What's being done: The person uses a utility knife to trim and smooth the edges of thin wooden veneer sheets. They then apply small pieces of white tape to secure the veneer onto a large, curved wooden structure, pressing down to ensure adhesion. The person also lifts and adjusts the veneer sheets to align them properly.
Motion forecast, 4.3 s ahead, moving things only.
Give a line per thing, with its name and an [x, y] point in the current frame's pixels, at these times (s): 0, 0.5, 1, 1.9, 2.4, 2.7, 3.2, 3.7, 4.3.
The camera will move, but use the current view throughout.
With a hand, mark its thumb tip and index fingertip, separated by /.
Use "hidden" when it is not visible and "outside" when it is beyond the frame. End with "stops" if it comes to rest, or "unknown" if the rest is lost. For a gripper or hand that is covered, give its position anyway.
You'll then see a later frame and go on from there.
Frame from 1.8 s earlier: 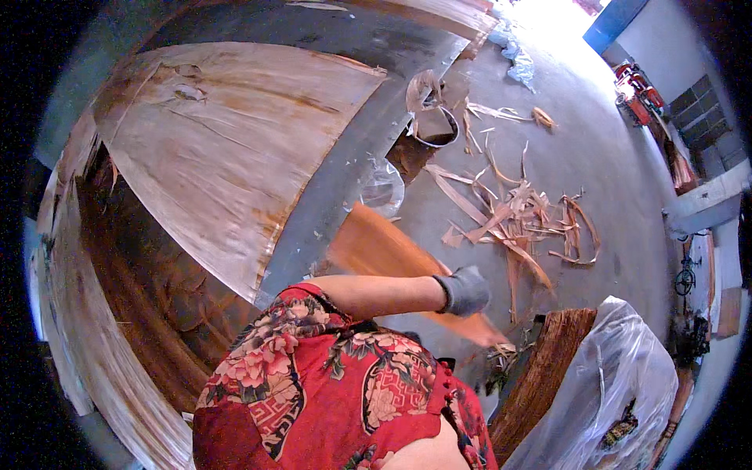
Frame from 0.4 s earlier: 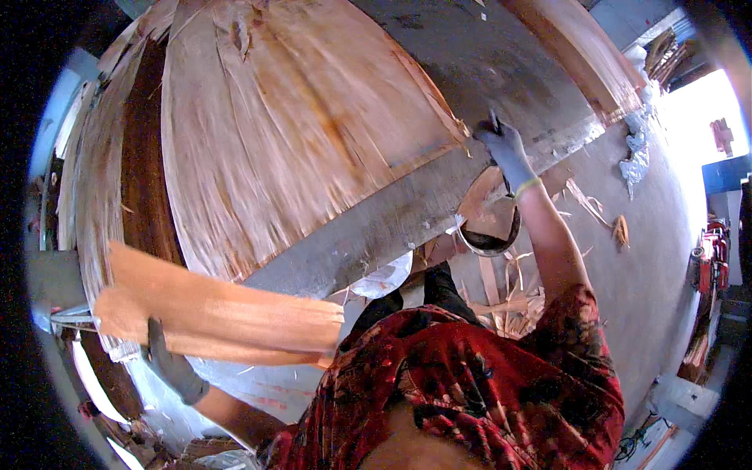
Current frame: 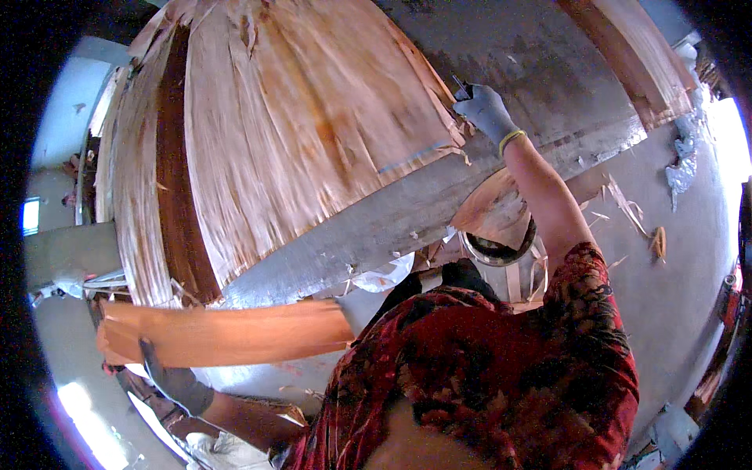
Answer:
orange-brown veneer sheet: [226, 334] [296, 161] [378, 116] [385, 99] [342, 66] [359, 93] [380, 85] [392, 98] [392, 97]
black utility knife: [464, 90] [482, 89] [485, 134] [482, 95] [428, 121] [454, 146] [480, 130] [514, 128] [516, 132]
left hand: [161, 345]/[144, 336] [136, 116]/[147, 96] [299, 51]/[300, 54] [356, 111]/[355, 114] [304, 86]/[309, 91] [346, 110]/[353, 109] [368, 110]/[365, 104] [375, 107]/[370, 104] [376, 109]/[371, 103]
right hand: [454, 107]/[465, 105] [465, 99]/[459, 105] [462, 146]/[458, 138] [453, 106]/[464, 97] [398, 119]/[403, 102] [438, 108]/[440, 110] [463, 133]/[463, 139] [494, 117]/[488, 120] [500, 119]/[492, 120]

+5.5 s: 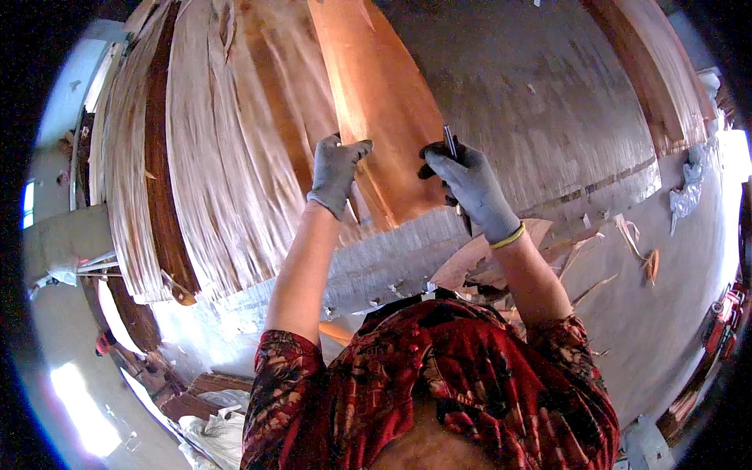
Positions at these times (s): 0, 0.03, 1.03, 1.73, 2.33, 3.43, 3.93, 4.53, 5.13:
orange-brown veneer sheet: [378, 108] [377, 108] [383, 125] [392, 139] [399, 146] [394, 137] [377, 133] [368, 107] [221, 386]
black utility knife: [456, 170] [454, 170] [443, 137] [448, 125] [446, 128] [437, 223] [446, 165] [432, 149] [428, 148]
left hand: [370, 144]/[364, 138] [371, 144]/[364, 138] [410, 89]/[415, 61] [420, 84]/[419, 55] [421, 85]/[420, 55] [423, 95]/[405, 45] [418, 98]/[403, 47] [320, 62]/[269, 56] [196, 379]/[187, 388]
right hand: [432, 155]/[427, 160] [431, 156]/[425, 161] [440, 103]/[431, 110] [430, 88]/[442, 97] [431, 92]/[439, 97] [438, 247]/[447, 236] [441, 179]/[444, 167] [433, 146]/[439, 157] [428, 155]/[433, 158]

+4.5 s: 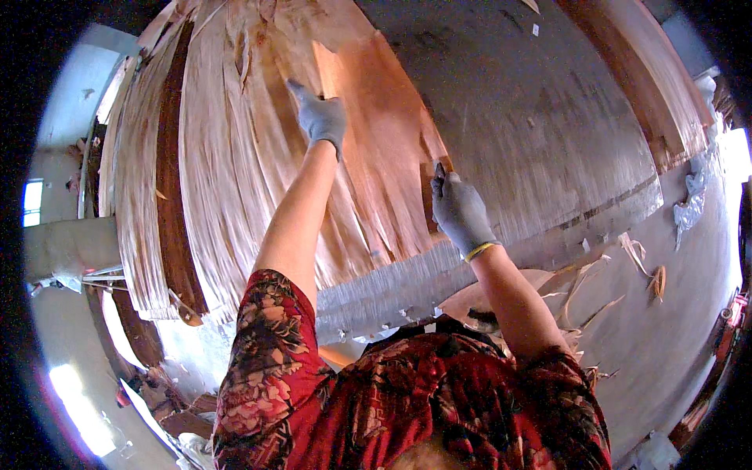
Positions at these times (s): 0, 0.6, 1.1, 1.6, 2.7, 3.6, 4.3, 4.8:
orange-brown veneer sheet: [378, 141] [227, 406] [268, 420] [270, 365] hidden hidden hidden hidden
black utility knife: [439, 182] [436, 182] hidden hidden [499, 190] stops
white tape strip: hidden hidden hidden hidden [408, 331] hidden [464, 322] [548, 286]
left hand: [333, 96]/[284, 88] [202, 397]/[192, 405] [243, 405]/[226, 410] [247, 371]/[227, 381] [359, 353]/[363, 349] [418, 334]/[422, 333] [473, 335]/[478, 334] [482, 297]/[483, 302]
right hand: [441, 180]/[446, 189] [437, 188]/[441, 191] [496, 151]/[510, 128] [369, 348]/[373, 344] [514, 345]/[518, 330] [425, 352]/[419, 332] [482, 356]/[505, 314] [524, 323]/[521, 302]

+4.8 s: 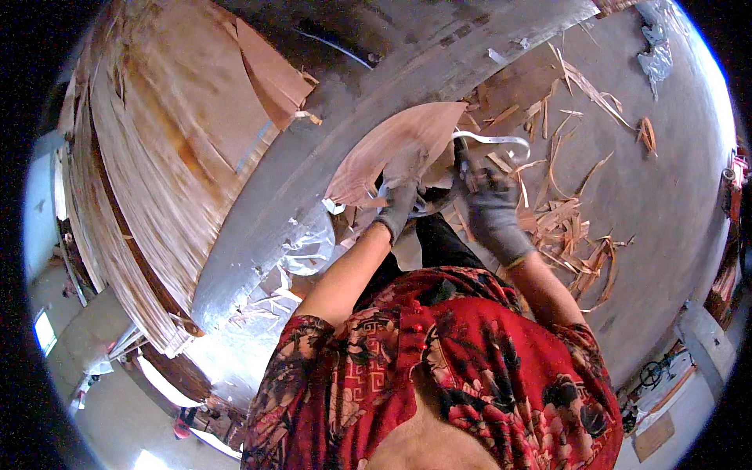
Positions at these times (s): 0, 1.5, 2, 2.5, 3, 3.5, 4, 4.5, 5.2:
white tape strip: [491, 140] hidden hidden [416, 107] outside [348, 87] [360, 70] [355, 64] [337, 128]
left hand: [418, 180]/[423, 186] [332, 273]/[326, 270] [398, 189]/[394, 164] [429, 169]/[439, 149] [330, 159]/[308, 147] [270, 62]/[229, 38] [268, 62]/[216, 50] [270, 52]/[255, 30] [271, 84]/[261, 55]
right hand: [477, 192]/[462, 168] [353, 267]/[350, 259] [384, 152]/[384, 155] [460, 73]/[439, 67] outside [287, 7]/[300, 10] [275, 26]/[292, 20] [272, 22]/[286, 16] [292, 85]/[300, 85]

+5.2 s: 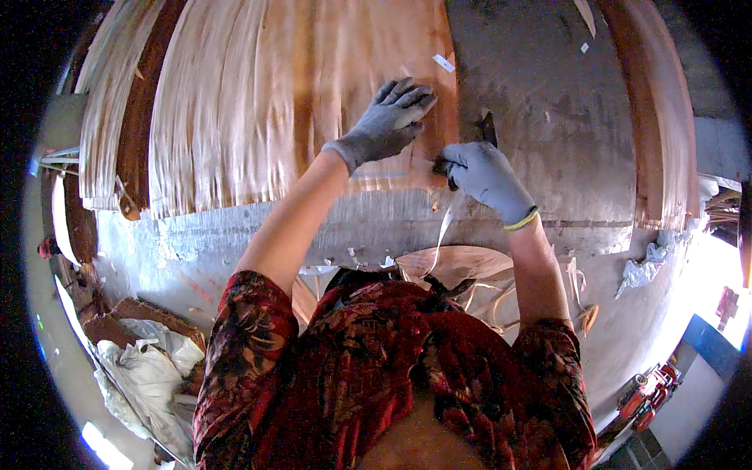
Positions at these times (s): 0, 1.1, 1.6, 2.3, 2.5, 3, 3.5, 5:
white tape strip: [447, 223] [462, 238] [458, 244] [469, 209] [470, 212] [466, 227] [462, 164] [528, 242]
left hand: [418, 125]/[436, 98] [405, 166]/[408, 104] [453, 144]/[460, 102] [389, 142]/[344, 109] [412, 144]/[393, 98] [422, 143]/[432, 111] [412, 185]/[412, 128] [518, 254]/[518, 233]
right hand: [447, 163]/[448, 164] [450, 164]/[462, 164] [457, 168]/[461, 169] [434, 114]/[448, 122] [433, 113]/[447, 117] [444, 159]/[454, 163] [450, 180]/[467, 161] [537, 264]/[538, 254]

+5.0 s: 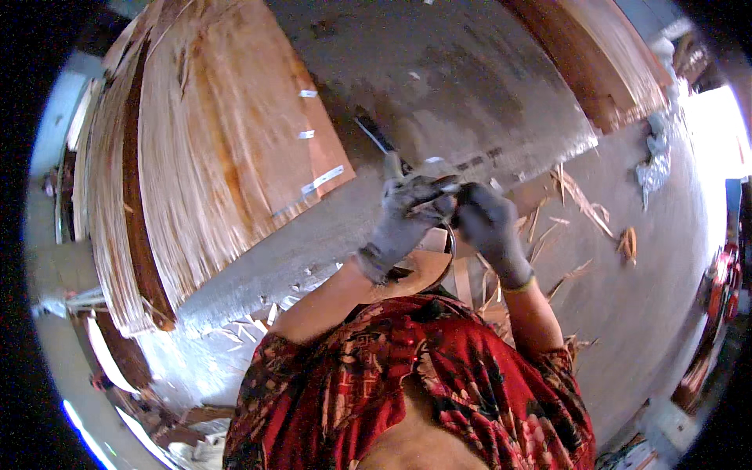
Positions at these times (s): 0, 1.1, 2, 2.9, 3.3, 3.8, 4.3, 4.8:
black utility knife: [378, 139] [370, 142] [325, 143] [231, 177] [253, 193] [211, 168] [193, 152] [161, 136]
white tape strip: [444, 188] [274, 373] [221, 410] [170, 381] [138, 319] [116, 237] [101, 164] [98, 114]
left hand: [439, 204]/[438, 187] [185, 406]/[180, 391] [216, 418]/[213, 415] [160, 375]/[162, 373] [117, 284]/[116, 282] [107, 234]/[106, 226] [96, 161]/[97, 158] [94, 107]/[97, 106]
right hand: [461, 203]/[458, 193] [343, 196]/[342, 179] [298, 191]/[301, 188] [222, 201]/[225, 189] [239, 209]/[243, 204] [201, 189]/[205, 186] [182, 170]/[183, 170] [158, 143]/[159, 131]

